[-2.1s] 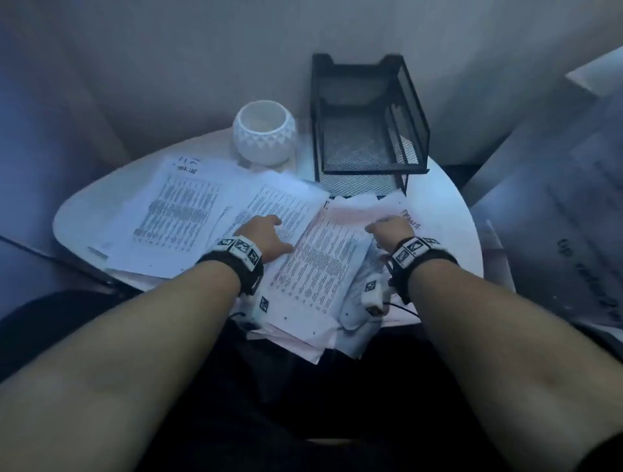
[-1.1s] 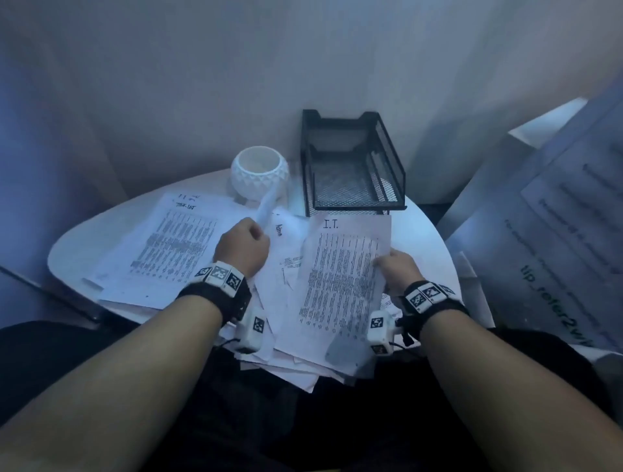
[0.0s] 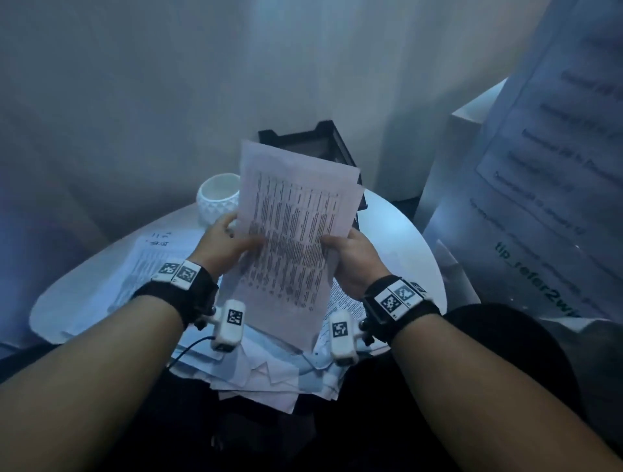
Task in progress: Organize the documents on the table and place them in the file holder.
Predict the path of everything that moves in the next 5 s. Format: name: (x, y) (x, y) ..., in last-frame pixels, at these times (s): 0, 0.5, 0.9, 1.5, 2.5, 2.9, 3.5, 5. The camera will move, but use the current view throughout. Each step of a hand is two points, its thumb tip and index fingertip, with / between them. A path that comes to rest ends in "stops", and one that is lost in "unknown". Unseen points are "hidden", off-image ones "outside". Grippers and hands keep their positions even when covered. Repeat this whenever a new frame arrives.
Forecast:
printed sheet with table: (292, 241) (238, 239) (240, 246) (228, 241) hidden hidden hidden hidden
printed sheet marked TASKLIST: (328, 242) (328, 242) (303, 280) (290, 266) (232, 250) (224, 244) (217, 240) hidden
printed papers marked IT: hidden hidden hidden hidden hidden (322, 310) (306, 279) (257, 260)
left hand: (264, 238)/(253, 219) (207, 231)/(205, 236) (209, 243)/(209, 245) (197, 242)/(199, 240) (239, 263)/(244, 260) (196, 249)/(199, 257) (183, 246)/(186, 254) (219, 238)/(228, 252)
right hand: (324, 244)/(316, 231) (384, 284)/(400, 290) (370, 293)/(407, 281) (375, 255)/(370, 262) (329, 225)/(334, 225) (350, 295)/(379, 280) (353, 246)/(345, 245) (311, 204)/(309, 206)

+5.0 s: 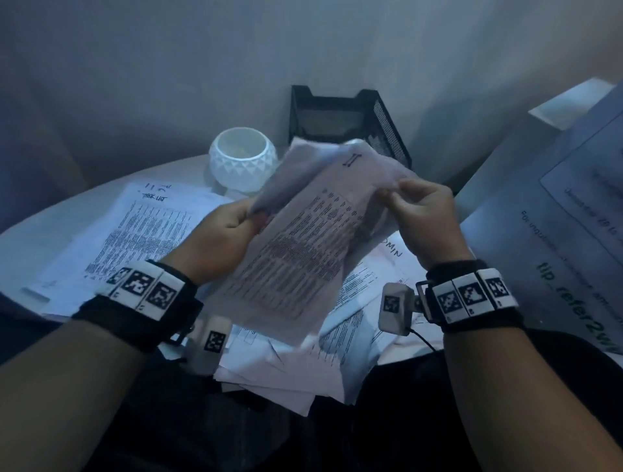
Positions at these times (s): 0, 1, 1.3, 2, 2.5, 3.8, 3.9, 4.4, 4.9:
printed papers marked IT: (302, 243) (255, 189) (256, 189) (301, 196) (284, 183) (301, 223) (300, 221) (248, 199) (362, 142)
printed sheet with table: hidden (319, 285) (326, 279) (404, 183) (400, 185) hidden hidden hidden hidden
left hand: (271, 211)/(270, 228) (201, 188)/(197, 203) (203, 189)/(203, 201) (237, 192)/(248, 191) (225, 193)/(225, 188) (260, 216)/(261, 209) (250, 204)/(257, 212) (187, 160)/(191, 154) (237, 251)/(238, 245)
right hand: (380, 188)/(377, 189) (368, 286)/(388, 286) (392, 272)/(395, 271) (390, 198)/(383, 191) (343, 208)/(349, 208) (342, 245)/(339, 221) (333, 252)/(332, 235) (291, 276)/(297, 282) (376, 183)/(379, 181)

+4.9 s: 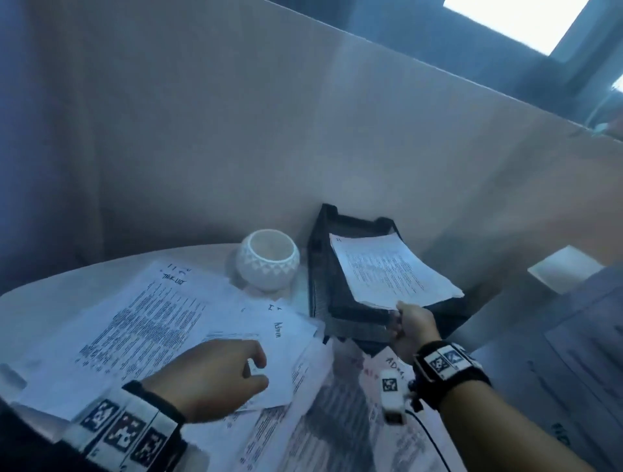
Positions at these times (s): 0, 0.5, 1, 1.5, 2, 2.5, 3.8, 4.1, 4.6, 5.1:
printed papers marked IT: (387, 271) (367, 262) stops
printed sheet marked Admin: (243, 341) (243, 341) (243, 341) (269, 349) (286, 362) (270, 341) hidden hidden hidden hidden
printed sheet with red heading: hidden hidden (336, 444) (336, 444) (336, 444) (360, 426) (296, 385) (291, 368) (278, 345) (299, 347)
printed sheet marked ADMIN: (430, 415) (430, 415) (430, 415) (430, 415) (430, 415) (430, 415) (430, 415) (393, 444) (450, 427) (482, 391)
left hand: (272, 373)/(269, 362) (255, 364)/(252, 351) (231, 350)/(229, 335) (257, 334)/(252, 266) (266, 311)/(241, 331) (240, 298)/(231, 318) (271, 331)/(280, 342) (264, 324)/(274, 334) (251, 308)/(256, 322) (292, 307)/(287, 318)
right hand: (397, 310)/(403, 311) (379, 301)/(375, 296) (275, 382)/(295, 392) (346, 332)/(342, 336) (396, 382)/(405, 376) (407, 380)/(405, 383) (425, 385)/(422, 385) (416, 426)/(445, 441) (441, 356)/(439, 362) (475, 316)/(479, 309)

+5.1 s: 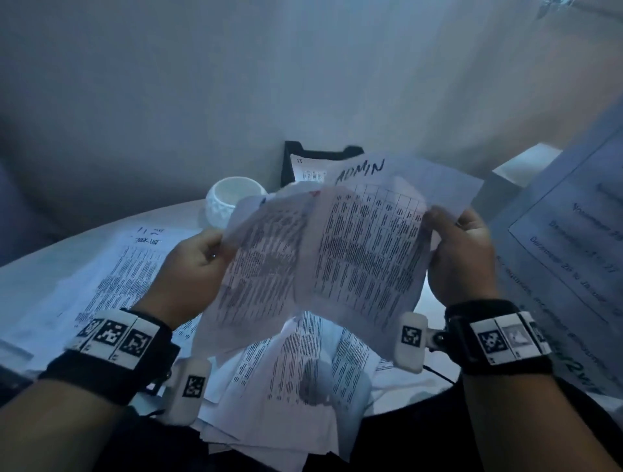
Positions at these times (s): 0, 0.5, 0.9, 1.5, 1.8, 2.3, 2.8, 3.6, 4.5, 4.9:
printed sheet marked ADMIN: (375, 248) (297, 288) (263, 291) (234, 269) (241, 274) (223, 268) (237, 266) hidden hidden hidden
printed papers marked Task list: hidden hidden (299, 359) (298, 354) (323, 337) (354, 279) (354, 251) (285, 249) (267, 257) (220, 217)
left hand: (240, 234)/(243, 248) (240, 238)/(262, 246) (226, 254)/(218, 271) (194, 243)/(192, 255) (198, 246)/(198, 259) (182, 244)/(184, 253) (221, 242)/(219, 246) (254, 259)/(251, 252) (231, 244)/(238, 244) (176, 204)/(184, 200)
right hand: (426, 215)/(428, 208) (361, 250)/(356, 244) (336, 291)/(339, 288) (328, 322)/(335, 325) (359, 296)/(360, 309) (400, 254)/(386, 250) (407, 248)/(402, 245) (346, 253)/(349, 239) (332, 292)/(329, 292) (282, 311)/(291, 313)

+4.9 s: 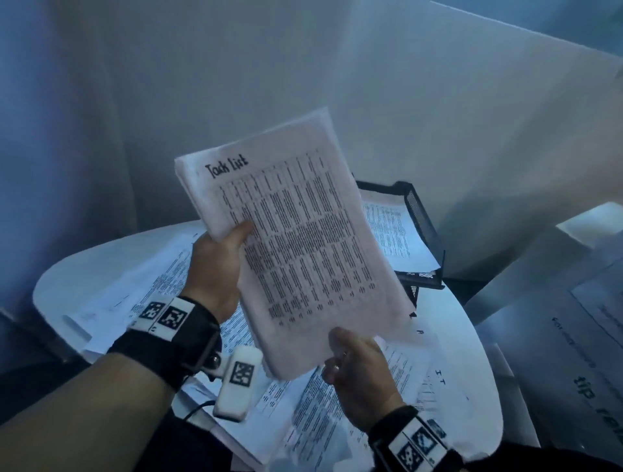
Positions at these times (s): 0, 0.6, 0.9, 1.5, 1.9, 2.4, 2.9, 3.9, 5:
printed papers marked Task list: (297, 243) (401, 215) (402, 227) (383, 221) (390, 227) stops
printed sheet marked I.T: hidden (264, 325) (264, 325) (264, 325) (264, 325) (264, 325) (357, 302) (354, 317) (354, 300)
printed sheet marked TASK LIST: (161, 282) (161, 282) (161, 282) (161, 282) (161, 282) (161, 282) (161, 282) (203, 300) (372, 206)
left hand: (248, 222)/(254, 218) (293, 291)/(286, 294) (284, 294)/(280, 296) (269, 290)/(271, 290) (265, 284)/(264, 284) (256, 270)/(255, 272) (205, 279)/(204, 288) (147, 308)/(141, 310) (320, 285)/(313, 279)
right hand: (326, 337)/(332, 341) (401, 270)/(403, 269) (405, 263)/(407, 261) (392, 254)/(390, 251) (317, 313)/(327, 310) (306, 307)/(308, 307) (401, 287)/(390, 280) (389, 304)/(378, 299) (381, 292)/(381, 292)

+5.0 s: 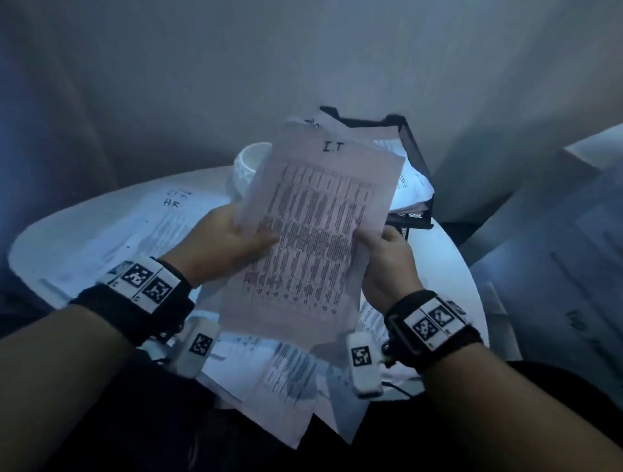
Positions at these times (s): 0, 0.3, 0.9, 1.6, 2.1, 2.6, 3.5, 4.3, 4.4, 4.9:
printed sheet marked I.T: (310, 238) (256, 211) (217, 215) hidden hidden hidden hidden hidden hidden hidden
printed sheet marked TASK LIST: (316, 122) (274, 107) (222, 99) hidden hidden hidden hidden hidden hidden hidden
printed sheet marked H.R: hidden (312, 344) (335, 285) (295, 251) (215, 184) (191, 175) hidden hidden hidden hidden
printed sheet marked ADMIN: hidden (244, 311) (244, 311) (244, 311) (244, 311) (256, 275) (277, 250) (242, 244) (232, 237) (209, 205)
printed sheet marked Admin: hidden (355, 324) (355, 324) (355, 324) (355, 324) hidden hidden (338, 336) (339, 324) (341, 238)
left hand: (279, 227)/(276, 223) (225, 205)/(220, 214) (192, 200)/(199, 205) (241, 181)/(271, 214) (175, 169)/(167, 191) (152, 164)/(148, 187) (266, 237)/(261, 240) (223, 226)/(212, 238) (218, 220)/(210, 232) (227, 212)/(230, 222)
right hand: (355, 234)/(357, 234) (370, 272)/(373, 270) (374, 215)/(375, 223) (371, 213)/(374, 208) (318, 268)/(328, 276) (346, 245)/(344, 248) (350, 246)/(355, 243) (383, 315)/(394, 316) (385, 293)/(384, 296) (398, 212)/(399, 213)

